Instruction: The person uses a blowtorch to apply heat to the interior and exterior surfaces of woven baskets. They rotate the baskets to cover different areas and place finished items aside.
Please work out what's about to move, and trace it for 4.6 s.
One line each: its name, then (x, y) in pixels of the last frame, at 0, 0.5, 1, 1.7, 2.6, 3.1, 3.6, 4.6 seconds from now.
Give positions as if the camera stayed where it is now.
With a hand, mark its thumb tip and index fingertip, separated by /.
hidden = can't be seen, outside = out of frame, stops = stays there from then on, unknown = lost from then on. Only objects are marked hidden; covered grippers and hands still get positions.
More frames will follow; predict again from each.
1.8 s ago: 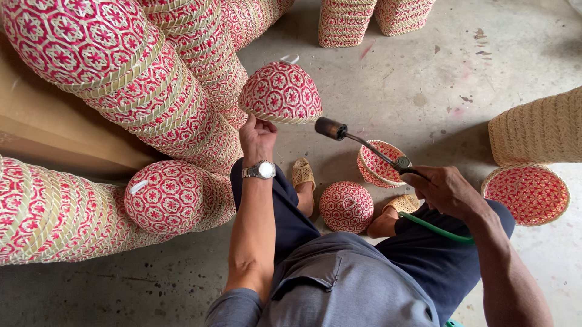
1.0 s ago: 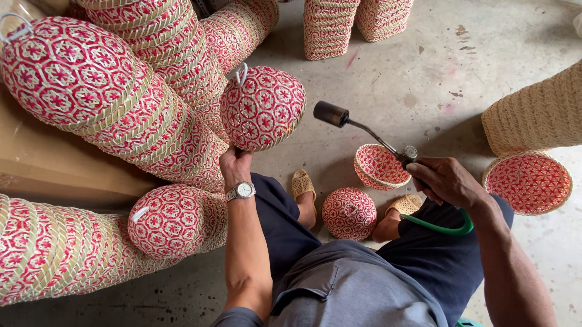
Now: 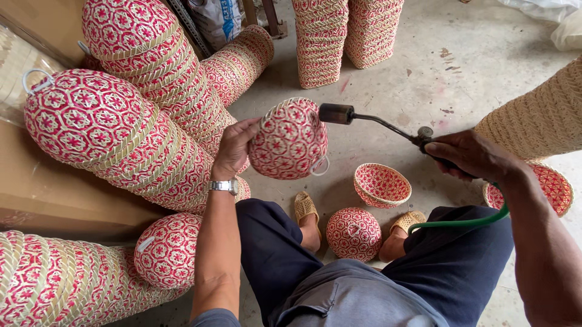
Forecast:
blowtorch with green hose: (389, 126) (369, 152) (393, 117) (379, 107) (416, 105) (432, 104) (410, 88) (388, 122)
red patterned woven basket: (287, 139) (275, 126) (215, 152) (169, 252) (162, 252) stops
red patterned woven basket: (354, 234) (354, 234) (354, 234) (354, 234) (354, 234) (352, 214) (353, 224) (327, 148)
left hand: (255, 127)/(262, 121) (246, 141)/(250, 135) (180, 185)/(174, 173) (186, 261)/(142, 282) (337, 202)/(330, 183) (355, 225)/(347, 212) (347, 225)/(340, 221) (301, 170)/(304, 161)
right hand: (430, 147)/(443, 168) (403, 168)/(407, 170) (431, 150)/(439, 167) (418, 140)/(432, 158) (420, 138)/(423, 142) (423, 115)/(426, 122) (409, 120)/(411, 124) (381, 156)/(387, 163)

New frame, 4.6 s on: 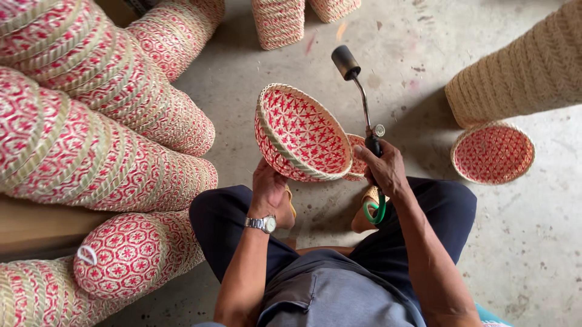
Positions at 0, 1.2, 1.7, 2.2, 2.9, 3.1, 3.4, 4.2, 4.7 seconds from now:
blowtorch with green hose: (366, 109) (304, 170) (314, 156) (303, 150) (351, 106) (344, 110) (340, 121) (336, 154) (321, 177)
red patterned woven basket: (301, 134) (280, 144) (260, 140) (259, 141) (304, 146) (312, 175) (298, 159) (259, 142) (240, 127)
left hand: (273, 158)/(277, 149) (259, 180)/(263, 171) (249, 181)/(245, 172) (252, 182)/(244, 171) (274, 188)/(276, 173) (267, 186)/(270, 167) (261, 186)/(267, 175) (242, 179)/(228, 161) (237, 172)/(224, 161)
right hand: (357, 147)/(364, 154) (340, 194)/(343, 193) (338, 188)/(343, 184) (328, 180)/(335, 181) (345, 154)/(356, 155) (351, 155)/(360, 153) (358, 164)/(361, 172) (361, 183)/(367, 185) (355, 200)/(359, 201)

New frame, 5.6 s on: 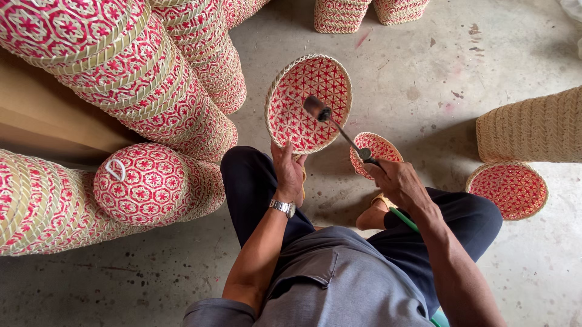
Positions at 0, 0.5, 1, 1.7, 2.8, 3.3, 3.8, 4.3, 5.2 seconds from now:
blowtorch with green hose: (347, 139) (341, 142) (405, 108) (368, 139) (380, 150) (401, 137) (378, 154) (384, 150) (398, 131)
red patterned woven basket: (308, 104) (323, 115) (345, 146) (329, 128) (299, 111) (284, 109) (278, 87) (278, 85) (300, 111)
left hand: (288, 142)/(279, 130) (290, 141)/(294, 134) (293, 143)/(304, 146) (317, 178)/(320, 171) (271, 119)/(276, 124) (230, 107)/(244, 101) (238, 111)/(251, 100) (224, 94)/(238, 85) (262, 115)/(272, 118)
right hand: (366, 169)/(371, 173) (368, 171)/(370, 169) (389, 151)/(400, 160) (395, 166)/(398, 176) (418, 178)/(421, 197) (433, 171)/(436, 194) (414, 182)/(414, 197) (422, 184)/(425, 205) (425, 157)/(422, 176)

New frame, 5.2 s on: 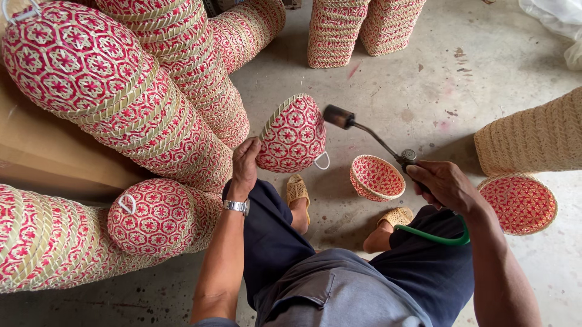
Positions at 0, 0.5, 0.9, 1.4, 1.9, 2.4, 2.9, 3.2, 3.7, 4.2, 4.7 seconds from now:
blowtorch with green hose: (382, 144) (360, 153) (356, 156) (380, 160) (381, 149) (387, 154) (364, 161) (395, 131) (387, 128) (391, 122) (422, 117)
red patterned woven basket: (291, 134) (284, 131) (281, 128) (279, 122) (276, 114) (285, 117) (285, 118) (256, 121) (147, 206) (150, 215) (148, 221)
left hand: (256, 141)/(265, 143) (261, 141)/(267, 134) (252, 145)/(259, 139) (240, 137)/(247, 128) (243, 122)/(250, 121) (238, 130)/(246, 125) (256, 132)/(261, 125) (217, 153)/(222, 144) (117, 256)/(113, 242) (138, 228)/(90, 243) (222, 197)/(187, 190)
right hand: (410, 167)/(410, 185) (393, 182)/(393, 191) (390, 185)/(390, 193) (409, 184)/(409, 198) (416, 178)/(423, 199) (420, 174)/(425, 194) (400, 178)/(413, 198) (423, 163)/(422, 180) (412, 159)/(416, 176) (418, 156)/(420, 171) (431, 155)/(431, 164)

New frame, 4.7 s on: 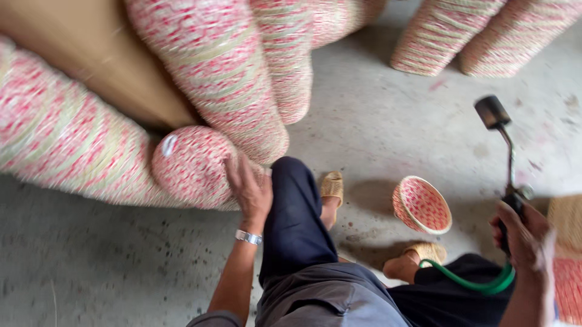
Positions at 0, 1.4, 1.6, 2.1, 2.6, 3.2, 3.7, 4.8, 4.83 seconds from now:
blowtorch with green hose: (511, 162) (520, 137) (503, 156) (461, 171) (461, 184) (462, 190) (446, 199) (446, 187) (445, 188)
red patterned woven basket: (422, 205) (376, 179) (374, 131) (343, 118) (335, 116) (345, 91) (349, 96) (343, 102) (342, 101)
left hand: (269, 170)/(241, 153) (373, 173)/(362, 163) (354, 113)/(350, 120) (298, 97)/(312, 93) (286, 97)/(302, 91) (297, 106)/(315, 95) (301, 105)/(316, 93) (347, 150)/(350, 138) (346, 150)/(349, 140)
right hand: (503, 206)/(499, 215) (516, 175)/(506, 177) (513, 191)/(505, 209) (486, 224)/(481, 245) (495, 241)/(489, 260) (485, 245)/(481, 265) (472, 250)/(470, 271) (465, 243)/(461, 240) (466, 243)/(461, 240)

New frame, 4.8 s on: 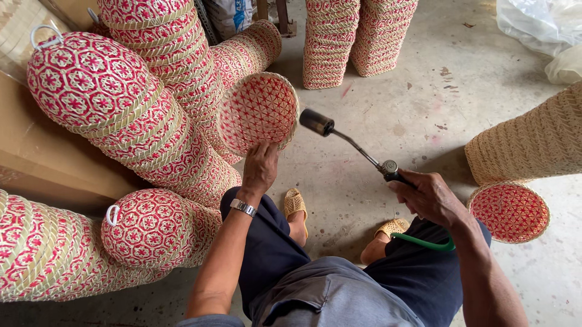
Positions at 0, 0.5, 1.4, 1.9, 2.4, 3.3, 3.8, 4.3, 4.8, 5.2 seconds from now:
blowtorch with green hose: (360, 150) (371, 144) (355, 130) (342, 136) (354, 139) (391, 125) (388, 118) (353, 146) (356, 146) (363, 149)
red patterned woven basket: (258, 114) (271, 117) (295, 138) (300, 142) (302, 141) (334, 157) (349, 183) (322, 157) (303, 150) (291, 140)
left hand: (277, 153)/(276, 144) (276, 168)/(279, 159) (288, 187)/(290, 183) (297, 189)/(294, 187) (300, 187)/(298, 187) (346, 209)/(348, 196) (304, 171)/(301, 157) (290, 175)/(291, 169) (279, 174)/(276, 161) (272, 169)/(271, 160)
right hand: (392, 186)/(390, 186) (397, 173)/(398, 176) (379, 159)/(382, 166) (368, 166)/(371, 169) (377, 171)/(378, 174) (373, 166)/(382, 171) (386, 165)/(396, 165) (377, 177)/(378, 181) (373, 178)/(381, 180) (385, 178)/(395, 190)

